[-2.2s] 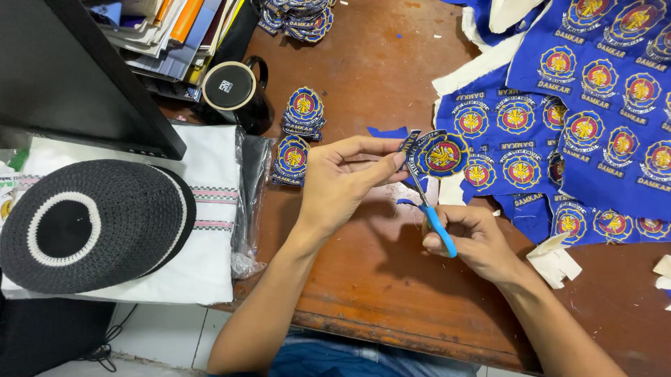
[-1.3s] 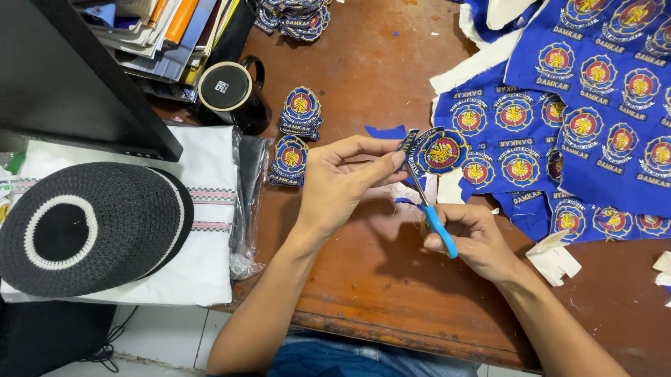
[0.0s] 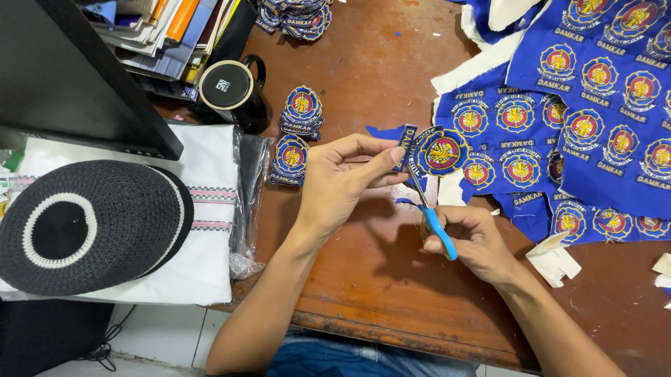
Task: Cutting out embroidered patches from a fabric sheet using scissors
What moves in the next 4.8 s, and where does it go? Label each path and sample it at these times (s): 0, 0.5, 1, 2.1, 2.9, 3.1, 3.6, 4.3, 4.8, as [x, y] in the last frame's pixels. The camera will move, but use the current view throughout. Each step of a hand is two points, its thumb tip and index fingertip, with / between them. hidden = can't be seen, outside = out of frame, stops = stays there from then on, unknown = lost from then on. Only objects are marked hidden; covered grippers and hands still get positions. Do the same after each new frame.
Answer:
embroidered DAMKAR patch: [436, 152] [436, 153] [435, 154] [436, 159] [437, 161] stops

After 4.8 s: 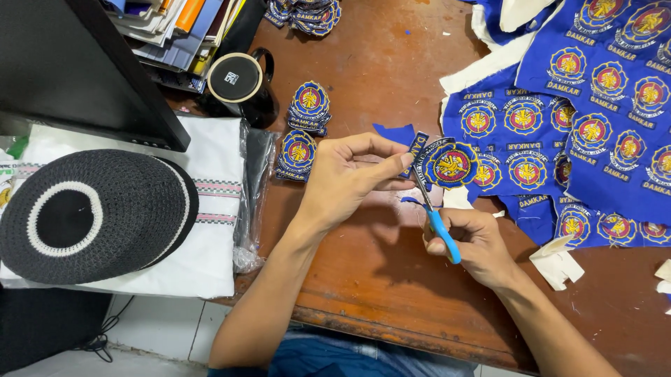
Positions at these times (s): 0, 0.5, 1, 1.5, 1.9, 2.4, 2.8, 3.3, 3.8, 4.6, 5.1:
embroidered DAMKAR patch: [445, 162] [443, 163] [446, 166] [447, 166] [445, 166] [447, 170] [446, 173] [447, 173] [447, 173] [451, 148] [461, 142]
left hand: [411, 163]/[410, 155] [411, 164]/[408, 157] [414, 167]/[413, 160] [414, 162]/[414, 156] [413, 162]/[412, 155] [415, 167]/[415, 160] [413, 166]/[415, 159] [413, 166]/[415, 158] [413, 165]/[414, 158] [421, 159]/[416, 144] [425, 161]/[419, 143]
right hand: [418, 241]/[440, 247] [419, 241]/[438, 249] [418, 243]/[435, 249] [418, 243]/[438, 249] [417, 243]/[437, 250] [420, 245]/[435, 250] [417, 246]/[433, 250] [415, 244]/[435, 250] [418, 243]/[434, 248] [426, 240]/[420, 238] [427, 236]/[420, 233]

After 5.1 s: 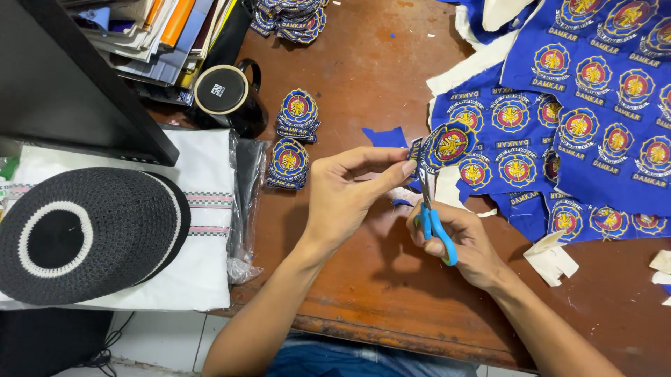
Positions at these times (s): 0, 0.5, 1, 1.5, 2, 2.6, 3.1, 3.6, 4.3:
embroidered DAMKAR patch: [446, 147] [456, 145] [439, 138] [441, 136] [433, 130] [435, 130] [435, 131] [429, 132] [440, 166]
right hand: [417, 241]/[411, 238] [418, 242]/[415, 236] [415, 241]/[425, 242] [416, 237]/[430, 242] [413, 238]/[432, 243] [413, 236]/[436, 244] [414, 237]/[435, 246] [421, 247]/[440, 248] [426, 256]/[444, 257]

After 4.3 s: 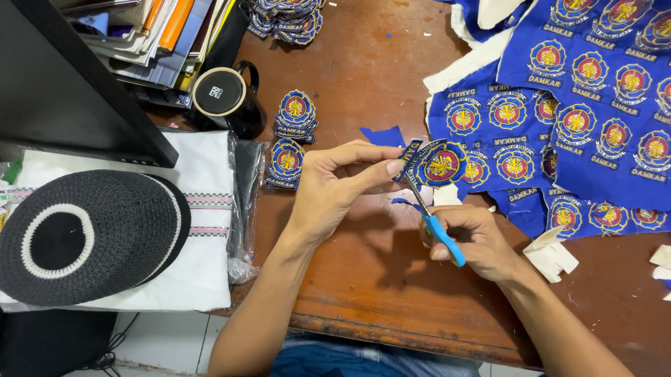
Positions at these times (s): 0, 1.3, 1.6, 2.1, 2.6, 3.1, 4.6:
blue-handled scissors: [430, 217] [427, 217] [427, 215] [425, 214] [424, 216] [423, 210] [423, 205]
embroidered DAMKAR patch: [435, 163] [435, 163] [435, 163] [434, 163] [435, 156] [437, 144] [439, 136]
right hand: [424, 253]/[441, 254] [419, 255]/[439, 256] [418, 252]/[439, 254] [416, 249]/[442, 252] [417, 254]/[437, 255] [409, 246]/[429, 247] [407, 235]/[429, 244]

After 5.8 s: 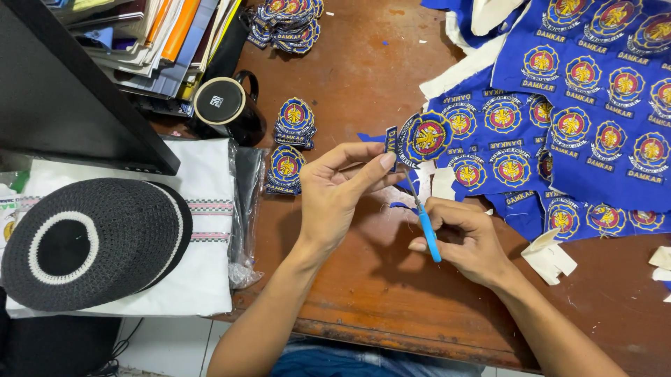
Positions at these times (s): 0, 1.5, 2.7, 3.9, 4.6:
blue-handled scissors: [421, 210] [518, 167] [423, 211] stops
embroidered DAMKAR patch: [421, 139] [475, 175] [418, 138] stops
left hand: [393, 159]/[388, 147] [440, 215]/[442, 212] [396, 165]/[394, 150] [394, 173]/[389, 146] [401, 168]/[391, 143]
right hand: [407, 240]/[436, 245] [477, 179]/[505, 204] [413, 245]/[415, 248] [408, 241]/[430, 248] [416, 243]/[419, 251]

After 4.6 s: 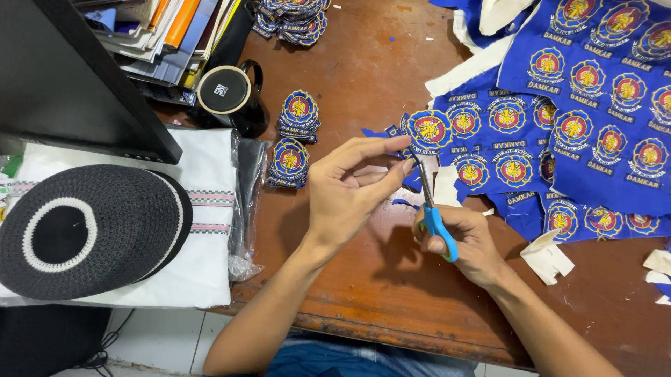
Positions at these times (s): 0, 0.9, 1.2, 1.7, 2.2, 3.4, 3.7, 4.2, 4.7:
blue-handled scissors: [431, 207] [430, 207] [431, 207] [430, 206] [440, 201] [476, 179] [490, 173] [482, 170] [490, 169]
embroidered DAMKAR patch: [426, 133] [419, 130] [420, 130] [420, 130] [411, 132] [407, 140] [431, 160] [421, 151] [437, 166]
left hand: [410, 164]/[402, 138] [409, 162]/[397, 137] [412, 161]/[400, 136] [412, 161]/[399, 137] [410, 161]/[397, 130] [426, 172]/[416, 154] [453, 191]/[446, 174] [438, 181]/[431, 164] [454, 193]/[460, 176]
right hand: [422, 240]/[423, 248] [422, 239]/[427, 250] [421, 241]/[424, 252] [423, 239]/[425, 249] [431, 230]/[428, 243] [445, 204]/[462, 207] [461, 191]/[485, 201] [454, 192]/[479, 205] [463, 189]/[485, 205]

